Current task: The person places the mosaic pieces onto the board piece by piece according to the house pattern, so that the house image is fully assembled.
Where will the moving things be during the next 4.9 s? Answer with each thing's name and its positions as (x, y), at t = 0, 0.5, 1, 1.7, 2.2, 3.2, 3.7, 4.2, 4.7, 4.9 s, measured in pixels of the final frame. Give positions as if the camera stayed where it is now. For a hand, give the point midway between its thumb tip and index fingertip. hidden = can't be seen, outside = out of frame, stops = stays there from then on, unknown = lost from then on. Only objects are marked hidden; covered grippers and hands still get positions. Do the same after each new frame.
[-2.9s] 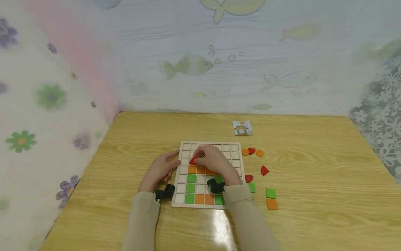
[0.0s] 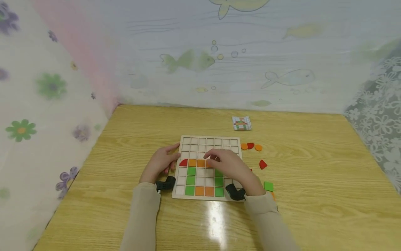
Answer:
right hand: (204, 160) (226, 167) (231, 162) (240, 165) (240, 167) (246, 171) (247, 169) (246, 170) stops

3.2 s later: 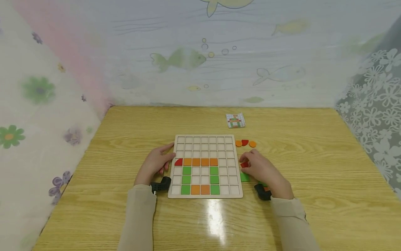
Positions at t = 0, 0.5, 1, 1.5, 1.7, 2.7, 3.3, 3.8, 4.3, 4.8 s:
red quarter-circle mosaic piece: (244, 165) (244, 163) (243, 164) (241, 162) (241, 162) (242, 156) (226, 152) (223, 153) (219, 155) (219, 156)
right hand: (239, 166) (241, 164) (239, 165) (239, 164) (237, 164) (238, 157) (224, 151) (220, 152) (217, 155) (217, 157)

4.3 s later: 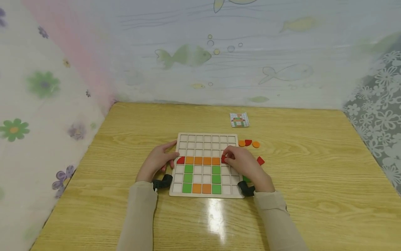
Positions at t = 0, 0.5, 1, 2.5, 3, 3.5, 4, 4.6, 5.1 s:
green square mosaic piece: (246, 178) (246, 178) (246, 178) (246, 178) (246, 178) (248, 179) (249, 177) (249, 169) (246, 162)
right hand: (222, 159) (222, 161) (222, 161) (241, 160) (243, 172) (245, 179) (246, 177) (244, 170) (241, 162)

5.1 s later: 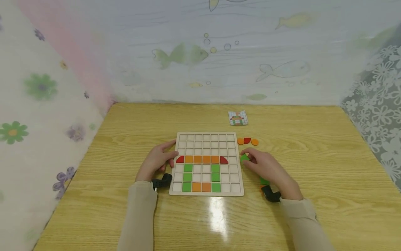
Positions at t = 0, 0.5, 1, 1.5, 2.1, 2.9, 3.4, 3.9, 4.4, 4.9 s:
green square mosaic piece: (244, 159) (233, 156) (222, 154) (214, 152) (208, 150) (204, 150) (202, 151) (201, 151) stops
right hand: (239, 159) (231, 156) (220, 154) (213, 151) (207, 149) (204, 149) (202, 150) (201, 151) stops

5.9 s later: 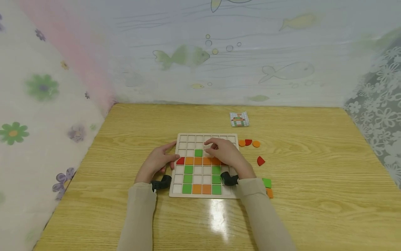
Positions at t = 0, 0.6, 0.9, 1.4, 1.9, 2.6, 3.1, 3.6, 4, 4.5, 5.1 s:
right hand: (203, 148) (211, 150) (219, 152) (229, 159) (246, 165) (259, 176) (265, 180) (264, 177) (262, 178) (262, 179) (259, 177)

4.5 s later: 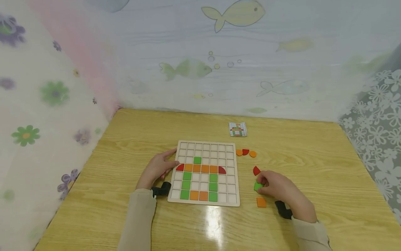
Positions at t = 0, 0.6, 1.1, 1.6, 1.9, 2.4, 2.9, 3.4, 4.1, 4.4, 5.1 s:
green square mosaic piece: (258, 186) (258, 185) (250, 180) (241, 176) (231, 174) (223, 169) (219, 163) (218, 160) (212, 160) (210, 160) (208, 161)
right hand: (255, 187) (253, 185) (246, 181) (237, 176) (229, 174) (221, 168) (218, 162) (216, 159) (211, 158) (209, 160) (207, 160)

